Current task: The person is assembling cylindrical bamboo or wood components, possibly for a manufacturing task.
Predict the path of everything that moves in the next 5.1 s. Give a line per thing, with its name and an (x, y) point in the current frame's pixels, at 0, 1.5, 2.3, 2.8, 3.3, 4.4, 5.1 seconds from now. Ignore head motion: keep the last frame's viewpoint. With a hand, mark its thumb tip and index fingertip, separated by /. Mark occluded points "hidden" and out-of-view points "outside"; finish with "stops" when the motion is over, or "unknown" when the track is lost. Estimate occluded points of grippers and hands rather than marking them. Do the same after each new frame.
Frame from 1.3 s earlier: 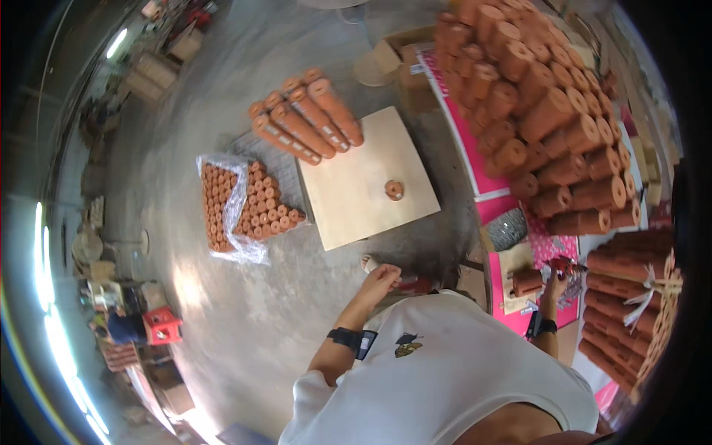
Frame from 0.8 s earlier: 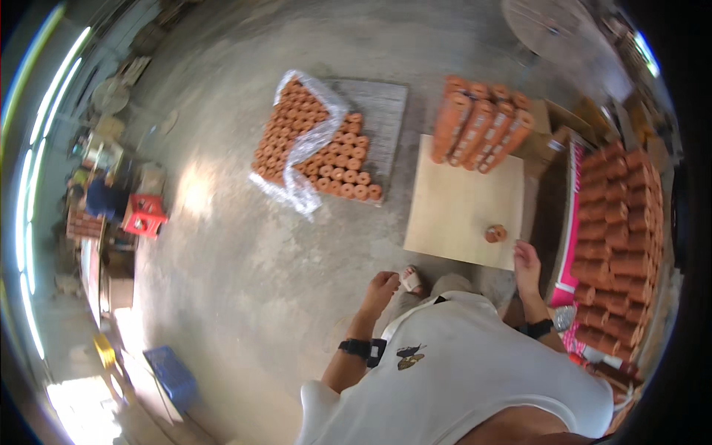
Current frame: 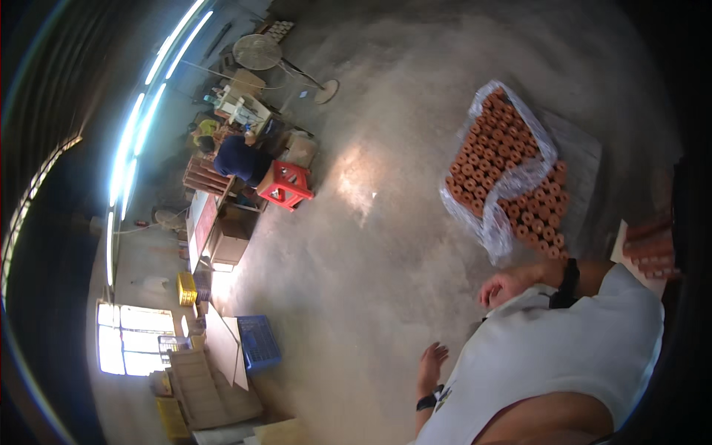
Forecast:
left hand: (432, 348)/(438, 344) (404, 96)/(407, 98) (457, 41)/(458, 47) (512, 22)/(512, 25) (569, 37)/(570, 38) unknown
right hand: (493, 307)/(488, 306) (406, 88)/(409, 90) (484, 29)/(488, 33) (533, 40)/(535, 45) (592, 44)/(594, 50) unknown

